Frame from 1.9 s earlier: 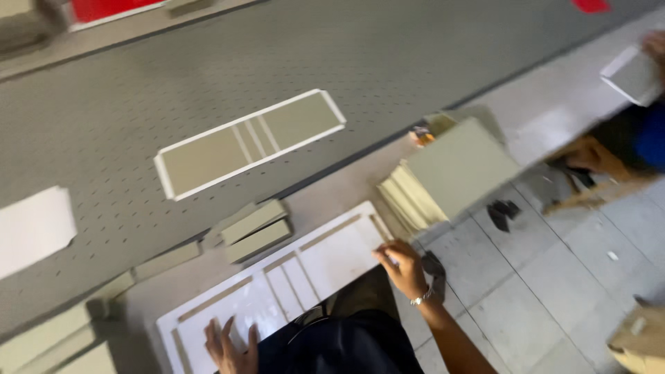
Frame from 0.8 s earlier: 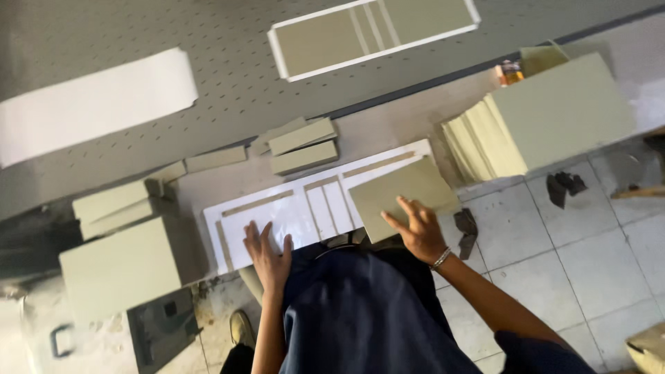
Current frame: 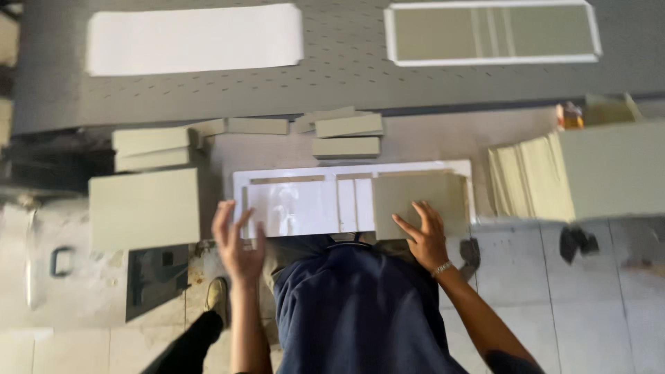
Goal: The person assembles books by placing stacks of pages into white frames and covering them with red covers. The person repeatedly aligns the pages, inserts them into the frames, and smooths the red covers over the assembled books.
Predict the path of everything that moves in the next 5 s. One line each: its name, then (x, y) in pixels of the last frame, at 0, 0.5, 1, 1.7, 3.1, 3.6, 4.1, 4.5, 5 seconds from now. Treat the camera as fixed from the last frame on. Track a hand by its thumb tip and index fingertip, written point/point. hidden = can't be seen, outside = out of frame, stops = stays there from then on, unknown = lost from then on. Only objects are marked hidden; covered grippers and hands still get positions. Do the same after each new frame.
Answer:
large grey cardboard panel: (143, 209) (143, 211) (266, 214) (288, 213) stops
narrow grey cardboard strip: hidden hidden hidden hidden (325, 127) (341, 206) (344, 203) (344, 204) (347, 211)
narrow grey cardboard strip: (348, 126) (348, 126) (348, 126) (348, 126) (412, 122) (372, 209) (364, 204) (363, 204) (364, 210)
left hand: (256, 223)/(248, 208) (167, 253)/(154, 225) (273, 247)/(287, 232) (299, 242)/(309, 235) (323, 149)/(338, 131) (347, 226)/(344, 210) (355, 224)/(348, 206) (351, 218)/(349, 205) (346, 220)/(345, 202)
right hand: (410, 233)/(394, 217) (406, 236)/(393, 217) (408, 234)/(393, 220) (406, 238)/(393, 217) (399, 132)/(408, 116) (370, 233)/(378, 214) (361, 224)/(367, 207) (364, 224)/(367, 207) (375, 208)/(381, 190)

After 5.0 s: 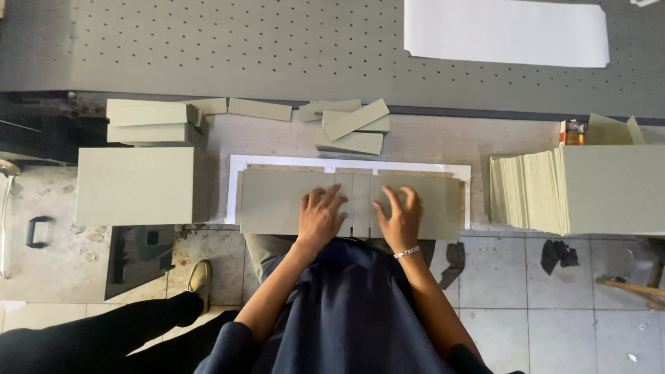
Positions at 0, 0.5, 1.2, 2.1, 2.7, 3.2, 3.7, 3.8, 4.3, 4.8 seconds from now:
red cover sheet with white back: (506, 31) (506, 31) outside (471, 138) (392, 207) (393, 201) (385, 201) (384, 200) (361, 203) (344, 211)
left hand: (344, 217)/(345, 199) (339, 204)/(344, 189) (373, 174)/(378, 158) (177, 88)/(194, 99) (214, 199)/(224, 182) (230, 192)/(239, 176) (233, 191)/(243, 174) (233, 192)/(244, 174) (239, 195)/(246, 180) (239, 194)/(249, 176)
right hand: (374, 207)/(382, 189) (406, 168)/(413, 153) (459, 74)/(477, 47) (456, 156)/(463, 154) (457, 204)/(458, 196) (464, 200)/(463, 190) stops

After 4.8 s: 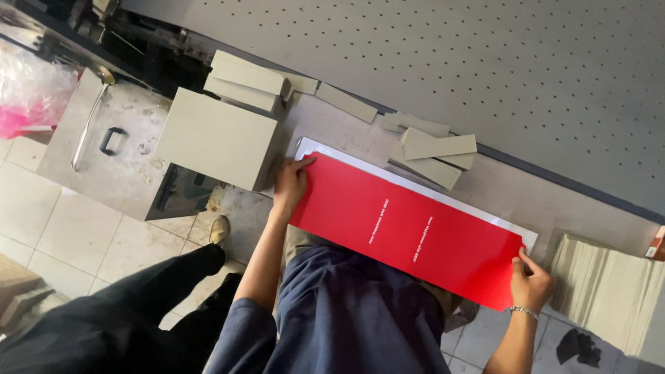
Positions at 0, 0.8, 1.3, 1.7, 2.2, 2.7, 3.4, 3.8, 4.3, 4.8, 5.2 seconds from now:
large grey cardboard panel: hidden hidden hidden hidden hidden hidden hidden (558, 217) (557, 51) outside outside
large grey cardboard panel: hidden hidden hidden hidden hidden hidden hidden (408, 162) (433, 16) (657, 142) (657, 142)
narrow grey cardboard strip: hidden hidden hidden hidden hidden hidden hidden (483, 181) (489, 29) outside outside
narrow grey cardboard strip: hidden hidden hidden hidden hidden hidden hidden (485, 183) (499, 38) outside outside
red cover sheet with white back: (401, 231) (402, 228) (405, 227) (405, 227) (405, 227) (405, 227) (428, 213) (461, 176) (484, 38) outside outside
left hand: (300, 173)/(315, 158) (316, 168)/(312, 158) (325, 168)/(318, 147) (425, 230)/(424, 206) (346, 173)/(335, 148) (380, 240)/(388, 210) (319, 179)/(326, 176) (312, 123)/(307, 110) (390, 34)/(362, 5) (361, 200)/(363, 187) (354, 209)/(348, 191)
right hand: (519, 259)/(522, 251) (512, 258)/(529, 249) (451, 217)/(472, 209) (490, 230)/(523, 220) (347, 206)/(356, 181) (418, 259)/(444, 227) (523, 270)/(524, 257) (589, 205)/(601, 211) (563, 91)/(584, 92) (478, 250)/(477, 249) (658, 342)/outside

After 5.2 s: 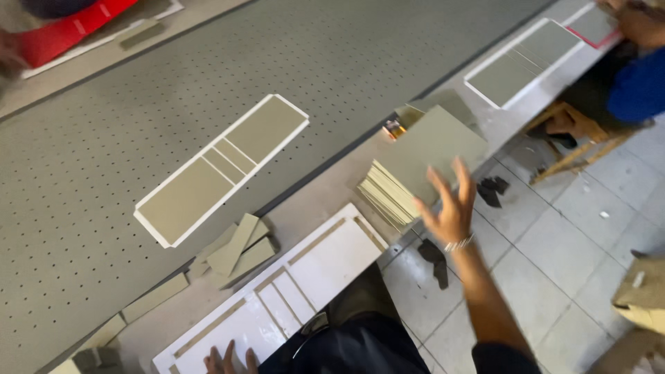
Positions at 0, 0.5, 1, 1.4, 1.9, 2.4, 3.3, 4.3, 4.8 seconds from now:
large grey cardboard panel: (432, 158) (431, 169) (350, 261) (341, 262) (340, 259) (341, 261) (337, 261) stops
large grey cardboard panel: outside outside outside outside outside outside (229, 359) stops
narrow grey cardboard strip: (235, 244) (235, 244) (235, 244) (235, 244) (235, 244) (235, 244) (235, 244) (231, 247) (242, 232)
left hand: (250, 348)/(232, 343) (250, 349)/(232, 341) (250, 346)/(232, 339) (245, 352)/(225, 343) outside outside (272, 363)/(275, 341) (229, 288)/(223, 271) (229, 285)/(222, 268)
right hand: (412, 203)/(429, 175) (453, 202)/(422, 190) (351, 292)/(334, 297) (347, 293)/(327, 298) (343, 305)/(327, 298) (342, 309)/(329, 297) (337, 307)/(326, 297) (252, 235)/(233, 229) (265, 229)/(249, 219)

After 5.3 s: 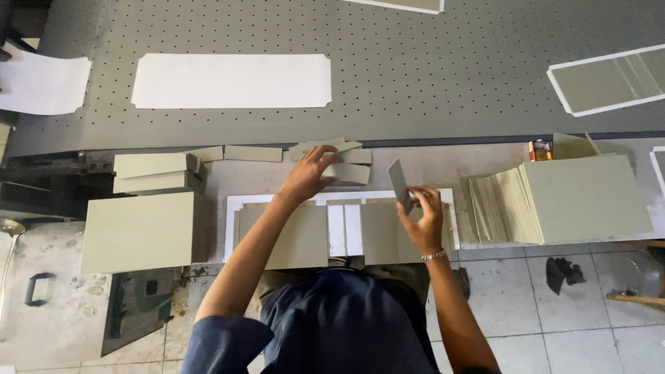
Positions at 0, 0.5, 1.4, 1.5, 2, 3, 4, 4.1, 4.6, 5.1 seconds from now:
narrow grey cardboard strip: (400, 185) (355, 228) (353, 232) (353, 232) (353, 232) (353, 232) (353, 232) (353, 232) hidden hidden
narrow grey cardboard strip: (338, 150) (336, 229) (335, 233) (335, 233) (335, 233) (335, 233) (335, 233) (335, 233) hidden hidden
red cover sheet with white back: (232, 81) (232, 81) (232, 81) (232, 81) (232, 81) (232, 81) (383, 130) (380, 144) (341, 237) (348, 237)
left hand: (332, 182)/(339, 162) (344, 241)/(339, 225) (341, 233)/(335, 219) (340, 233)/(334, 220) (341, 230)/(332, 218) (343, 223)/(338, 209) (275, 153)/(279, 145) (256, 161)/(253, 151) (212, 227)/(215, 225) (230, 226)/(233, 217)
right hand: (397, 204)/(408, 189) (352, 252)/(358, 233) (349, 245)/(352, 217) (347, 243)/(350, 213) (347, 242)/(349, 211) (457, 116)/(474, 80) (622, 48)/(626, 87) (609, 70)/(608, 82) (442, 215)/(437, 204) (441, 216)/(443, 209)

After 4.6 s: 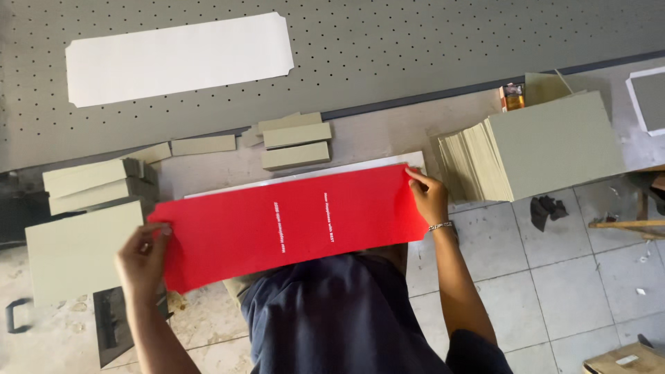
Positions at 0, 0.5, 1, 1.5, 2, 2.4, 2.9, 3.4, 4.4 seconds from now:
left hand: (165, 233)/(168, 230) (188, 227)/(190, 217) (191, 223)/(192, 213) (200, 222)/(200, 207) (201, 223)/(204, 206) (200, 224)/(205, 207) (224, 207)/(203, 191) (257, 212)/(247, 203) (224, 205)/(202, 190)
right hand: (413, 180)/(406, 169) (413, 180)/(415, 172) (413, 179)/(415, 171) (415, 179)/(419, 171) (417, 177)/(421, 171) (416, 177)/(419, 171) (301, 210)/(302, 183) (371, 180)/(387, 153) (336, 199)/(335, 175)

